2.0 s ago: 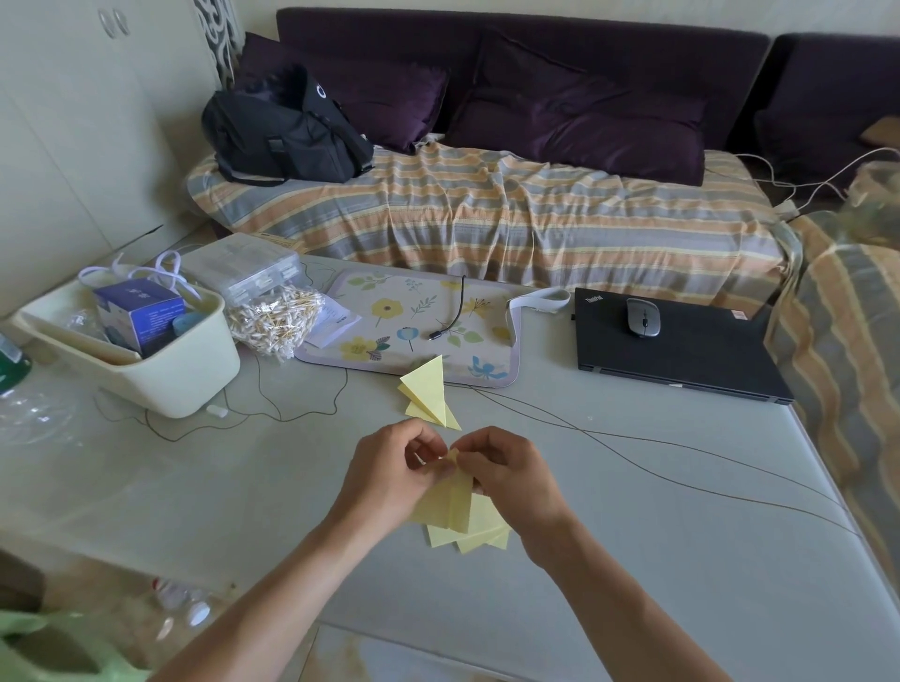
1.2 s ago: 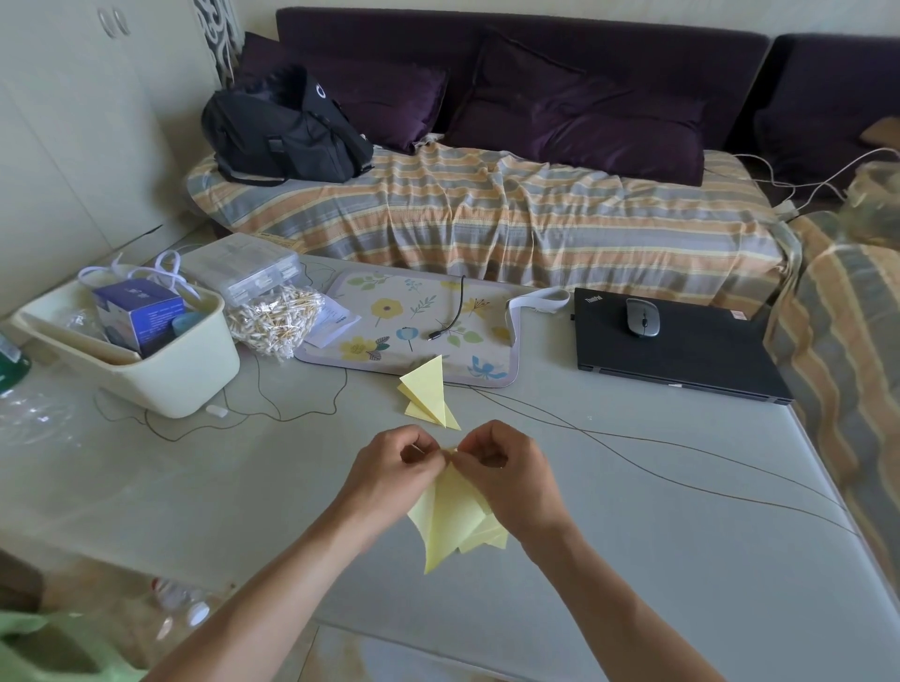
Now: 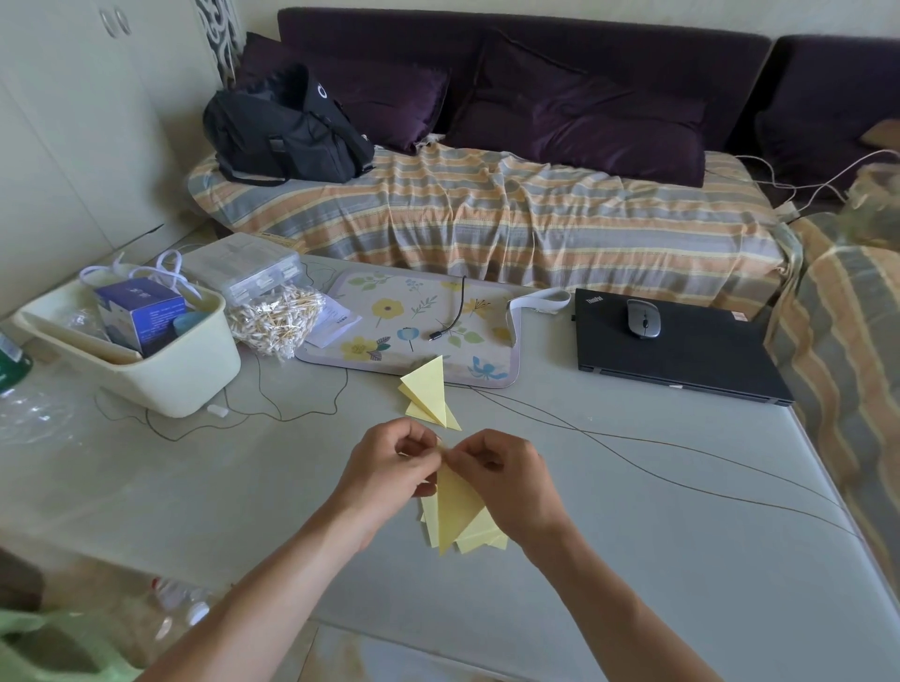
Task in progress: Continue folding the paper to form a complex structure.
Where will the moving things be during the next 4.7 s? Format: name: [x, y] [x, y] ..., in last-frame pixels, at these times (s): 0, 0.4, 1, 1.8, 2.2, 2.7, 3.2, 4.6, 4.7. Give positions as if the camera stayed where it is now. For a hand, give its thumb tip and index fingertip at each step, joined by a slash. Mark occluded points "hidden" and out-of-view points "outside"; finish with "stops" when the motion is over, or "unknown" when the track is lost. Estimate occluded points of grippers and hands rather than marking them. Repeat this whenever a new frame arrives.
yellow paper folded into a small triangle: [456, 503] [448, 477] [438, 472] [445, 502] [444, 498] [427, 469] [467, 485] [424, 449] [428, 454]
left hand: [433, 455]/[437, 452] [439, 442]/[443, 454] [430, 428]/[428, 440] [451, 440]/[449, 446] [438, 438]/[440, 439] [408, 425]/[412, 425] [442, 502]/[441, 490] [418, 444]/[419, 440] [419, 456]/[408, 440]
right hand: [451, 452]/[452, 462] [463, 448]/[458, 461] [461, 451]/[454, 462] [452, 449]/[453, 465] [451, 446]/[450, 464] [461, 453]/[457, 467] [475, 441]/[476, 455] [464, 465]/[458, 475] [472, 465]/[466, 471]

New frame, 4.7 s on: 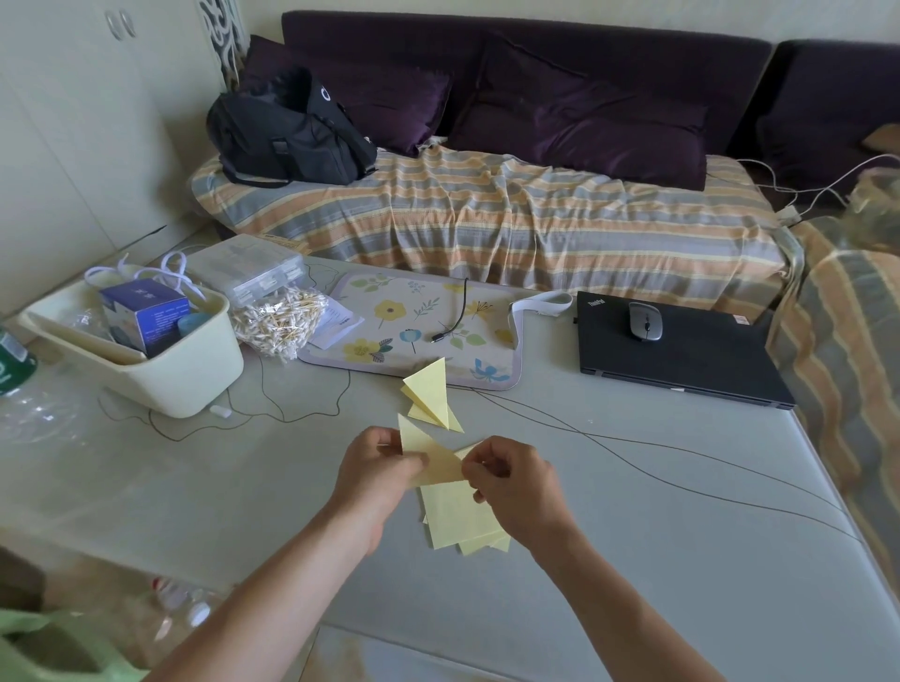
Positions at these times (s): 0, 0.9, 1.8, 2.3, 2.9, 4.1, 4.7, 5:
yellow paper folded into a small triangle: [430, 456] [445, 499] [444, 499] [445, 499] [444, 489] stops
left hand: [422, 458]/[410, 442] [445, 470]/[447, 476] [447, 465]/[448, 472] [448, 460]/[445, 472] [444, 460]/[444, 467] [445, 457]/[448, 460] [445, 472]/[443, 473] [451, 469]/[447, 471]

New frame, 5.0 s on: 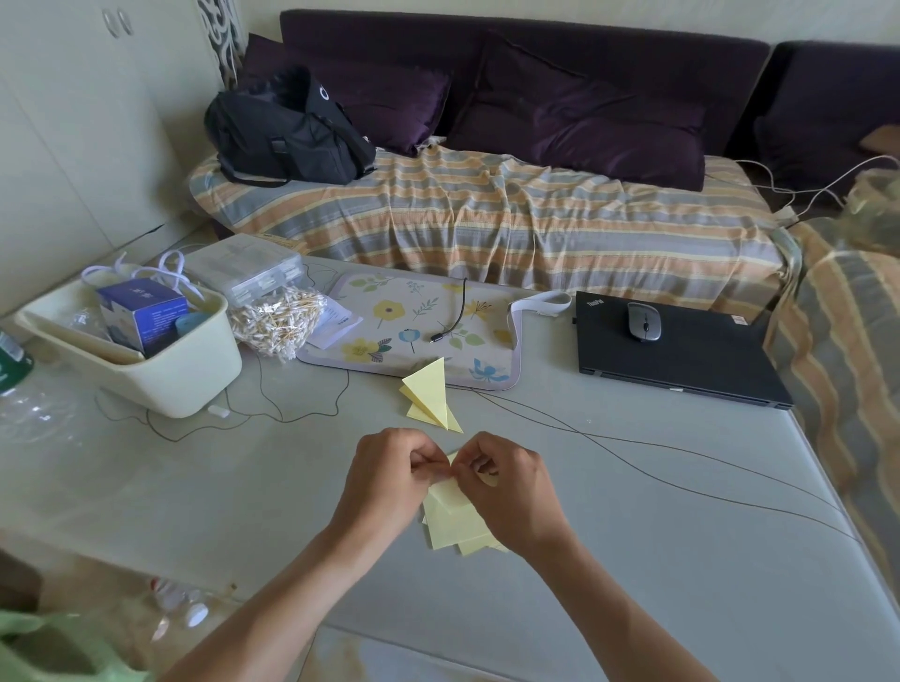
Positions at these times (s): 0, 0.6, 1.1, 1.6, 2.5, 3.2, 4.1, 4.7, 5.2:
yellow paper folded into a small triangle: [450, 489] [454, 486] [454, 486] [450, 488] [442, 498] [459, 511] [461, 502] [448, 490] [436, 456]
left hand: [450, 469]/[446, 471] [446, 463]/[440, 464] [420, 464]/[440, 462] [425, 459]/[432, 466] [443, 471]/[442, 475] [436, 454]/[442, 465] [439, 461]/[440, 467] [411, 452]/[424, 460] [422, 467]/[417, 489]
right hand: [462, 466]/[462, 471] [461, 459]/[467, 466] [462, 465]/[460, 471] [463, 463]/[461, 469] [461, 467]/[463, 472] [452, 463]/[453, 470] [465, 464]/[461, 469] [480, 471]/[477, 476] [465, 469]/[463, 472]

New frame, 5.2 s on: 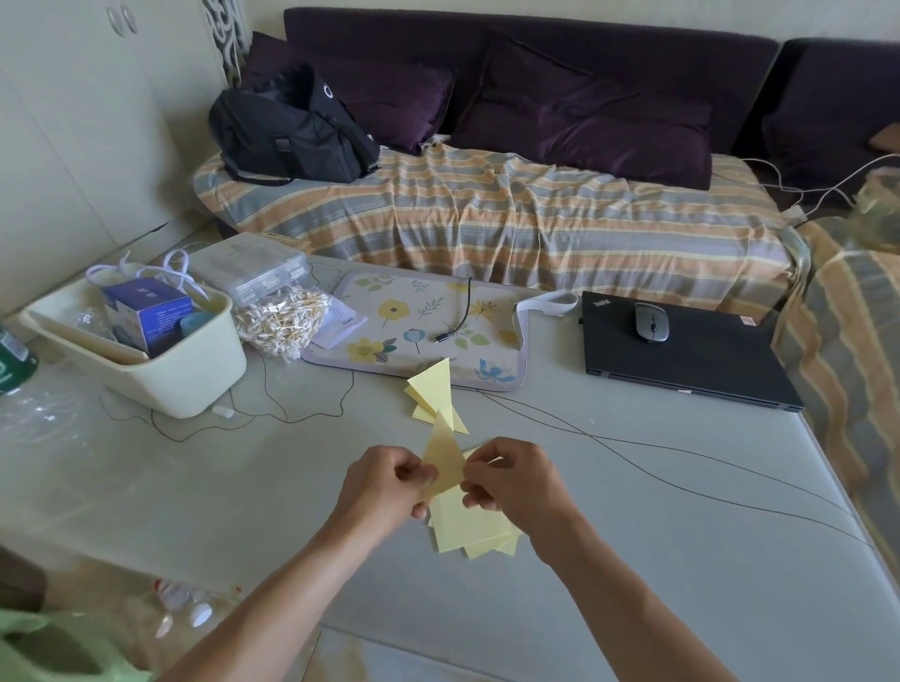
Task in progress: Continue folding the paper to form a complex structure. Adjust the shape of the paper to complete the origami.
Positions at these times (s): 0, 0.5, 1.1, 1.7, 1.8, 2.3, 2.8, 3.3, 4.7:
yellow paper folded into a small triangle: [442, 458] [430, 491] [430, 474] [431, 391] stops
yellow square paper sheet: [467, 519] [467, 519] [467, 519] [467, 519] [467, 519] [473, 488] [457, 493] [455, 497] [462, 474]
left hand: [428, 470]/[423, 492] [414, 468]/[411, 475] [371, 434]/[367, 449] [437, 495]/[434, 460] [449, 516]/[447, 458] [449, 514]/[443, 471] [449, 513]/[423, 466] [452, 510]/[426, 474] [443, 441]/[457, 449]
right hand: [472, 472]/[470, 475] [445, 467]/[452, 477] [477, 484]/[473, 490] [453, 422]/[447, 428] [471, 435]/[458, 436] [483, 483]/[476, 467] [454, 516]/[458, 478] [455, 520]/[457, 470] [464, 480]/[450, 458]

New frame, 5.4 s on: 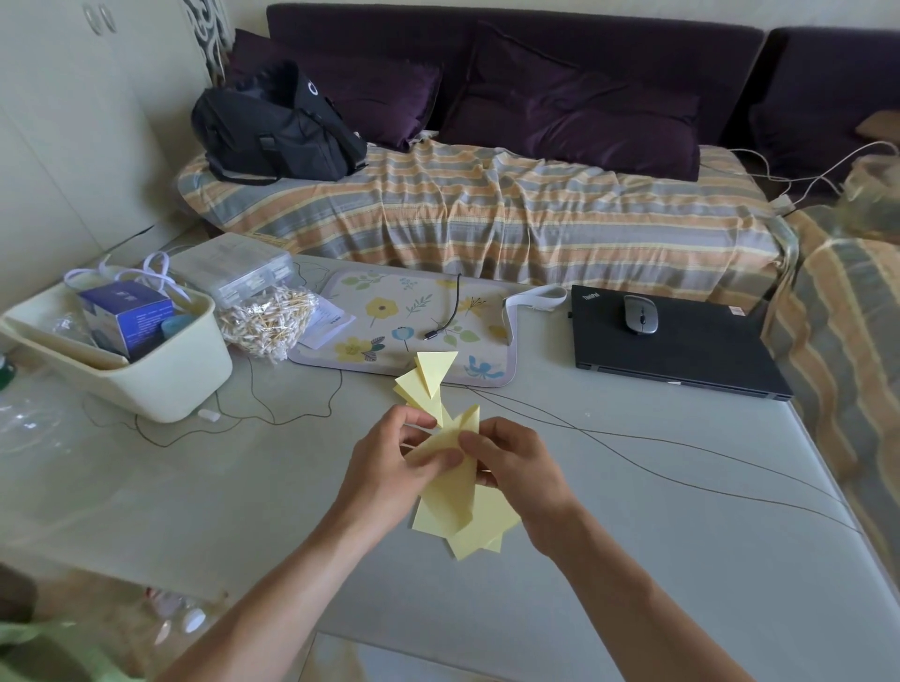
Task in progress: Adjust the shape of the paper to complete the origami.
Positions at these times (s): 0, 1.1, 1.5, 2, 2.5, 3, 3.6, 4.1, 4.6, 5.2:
yellow square paper sheet: [450, 474] [458, 468] [456, 467] [454, 465] [454, 465] [456, 461] [456, 461] [452, 466] [450, 464] [443, 451]
left hand: [459, 452]/[438, 425] [442, 438]/[459, 426] [441, 435]/[457, 428] [438, 437]/[456, 427] [440, 434]/[454, 427] [450, 437]/[455, 423] [440, 432]/[452, 420] [441, 436]/[447, 433] [438, 436]/[440, 432] [423, 424]/[428, 417]
right hand: [462, 437]/[461, 449] [470, 424]/[468, 446] [480, 418]/[475, 434] [480, 414]/[482, 431] [489, 406]/[487, 429] [469, 425]/[462, 439] [471, 420]/[463, 432] [479, 414]/[470, 435] [469, 422]/[467, 439] [454, 431]/[450, 442]

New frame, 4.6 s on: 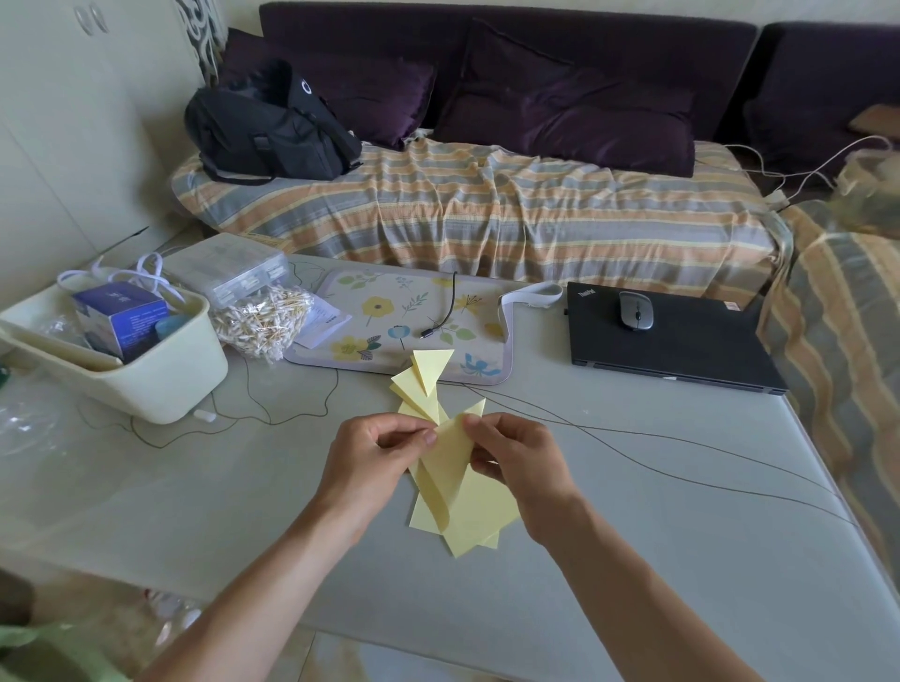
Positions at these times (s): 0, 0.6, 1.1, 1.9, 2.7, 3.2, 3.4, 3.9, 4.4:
yellow square paper sheet: [446, 461] [439, 448] [429, 440] [416, 432] [433, 507] [438, 488] [442, 472] [443, 449] [447, 450]
left hand: [433, 434]/[436, 430] [419, 422]/[423, 415] [408, 415]/[409, 409] [390, 410]/[393, 404] [436, 471]/[433, 469] [421, 444]/[423, 452] [411, 436]/[418, 444] [399, 432]/[404, 422] [414, 429]/[408, 420]
right hand: [465, 419]/[462, 436] [450, 428]/[446, 440] [438, 444]/[432, 454] [433, 464]/[427, 480] [450, 464]/[448, 466] [442, 462]/[448, 460] [451, 455]/[451, 442] [464, 447]/[455, 433] [463, 446]/[461, 440]

